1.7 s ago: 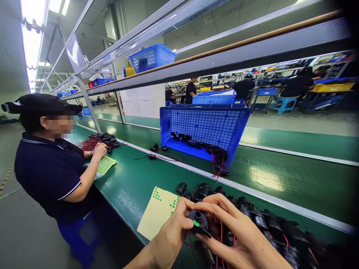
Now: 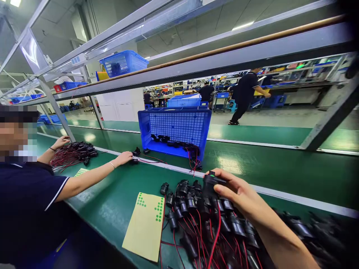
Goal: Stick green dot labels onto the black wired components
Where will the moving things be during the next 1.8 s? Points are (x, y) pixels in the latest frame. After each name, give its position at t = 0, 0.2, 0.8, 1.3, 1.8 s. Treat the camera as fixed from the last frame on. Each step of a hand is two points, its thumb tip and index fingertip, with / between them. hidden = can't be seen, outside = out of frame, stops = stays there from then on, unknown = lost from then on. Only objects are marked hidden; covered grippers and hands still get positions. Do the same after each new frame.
yellow sheet of green dot labels: (145, 225) (145, 225) (145, 225) (147, 228) (157, 228)
left hand: (152, 159)/(156, 160) (148, 146)/(152, 147) (153, 243)/(158, 231) (154, 202)/(151, 199) (168, 205)/(168, 199)
right hand: (209, 182)/(205, 181) (208, 186)/(211, 188) (181, 227)/(186, 223) (184, 216)/(188, 213) (171, 206)/(169, 209)

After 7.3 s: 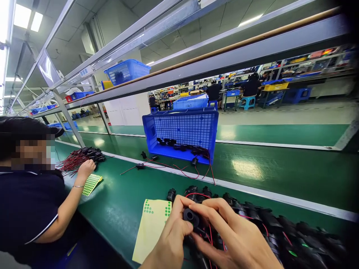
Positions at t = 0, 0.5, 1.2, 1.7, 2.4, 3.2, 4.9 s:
black wired component: (191, 220) (190, 220) (193, 221) (192, 222) (198, 226) (191, 224) hidden
green dot label: hidden hidden (193, 227) (195, 229) (198, 232) hidden hidden
left hand: (192, 225)/(197, 214) (193, 232)/(196, 214) (190, 228)/(197, 214) (190, 230)/(195, 217) (196, 238)/(198, 219) (190, 231)/(192, 216) (158, 212)/(155, 207)
right hand: (200, 224)/(185, 200) (202, 225)/(185, 202) (199, 224)/(185, 202) (202, 226)/(184, 203) (206, 226)/(189, 210) (201, 226)/(182, 206) unknown

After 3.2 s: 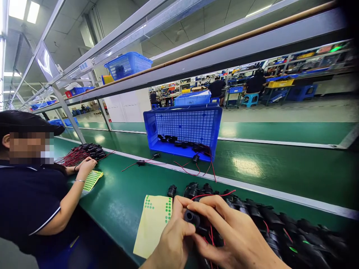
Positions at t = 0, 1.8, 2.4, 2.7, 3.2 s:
yellow sheet of green dot labels: (153, 226) (156, 229) (169, 237) (173, 237) (172, 238)
left hand: (192, 228)/(194, 212) (159, 207)/(155, 202) (164, 218)/(164, 207) (161, 217)/(164, 198) (160, 219)/(164, 201)

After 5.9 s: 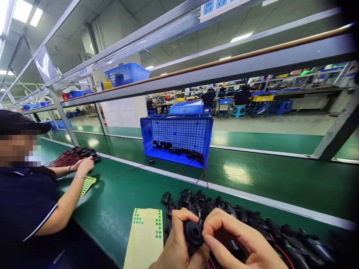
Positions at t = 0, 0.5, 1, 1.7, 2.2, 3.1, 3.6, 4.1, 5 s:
black wired component: (194, 234) (194, 236) (196, 242) (192, 226) (191, 231) (191, 229) (191, 230) (197, 231) (192, 232)
green dot label: hidden hidden hidden (191, 231) hidden hidden hidden (199, 232) (197, 234)
left hand: (205, 241)/(195, 225) (202, 242)/(194, 226) (206, 251)/(198, 232) (190, 237)/(193, 216) (188, 241)/(190, 221) (191, 244)/(188, 218) (189, 244)/(187, 220) (199, 245)/(204, 227) (200, 245)/(190, 224)

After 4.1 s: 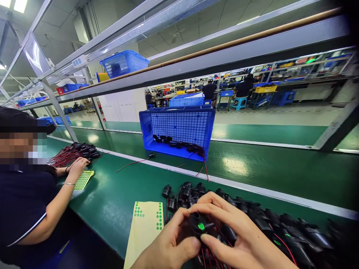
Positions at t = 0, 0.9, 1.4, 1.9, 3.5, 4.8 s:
yellow sheet of green dot labels: (144, 233) (144, 233) (144, 233) (144, 233) (144, 233) (176, 244)
black wired component: (198, 225) (193, 225) (195, 227) (194, 232) hidden hidden
green dot label: (201, 226) (198, 227) (200, 230) (203, 241) hidden hidden
left hand: (201, 240)/(205, 221) (201, 238)/(190, 217) (201, 253)/(196, 213) (202, 254)/(201, 218) (152, 208)/(145, 191) (175, 224)/(176, 206)
right hand: (207, 227)/(188, 215) (206, 234)/(188, 218) (205, 235)/(192, 224) (210, 241)/(194, 229) unknown

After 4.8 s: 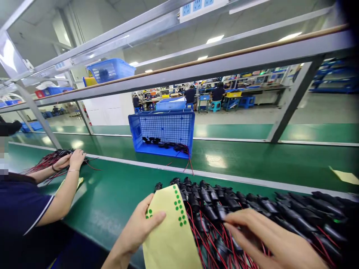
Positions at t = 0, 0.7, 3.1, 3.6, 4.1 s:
yellow sheet of green dot labels: (169, 230) (176, 236) hidden (143, 221) (143, 221)
black wired component: hidden hidden (169, 144) (154, 125) (144, 168)
left hand: (168, 211)/(167, 198) (175, 227)/(172, 227) (172, 144)/(170, 142) (160, 125)/(159, 125) (154, 169)/(148, 166)
right hand: (228, 229)/(225, 225) (190, 219)/(185, 219) unknown

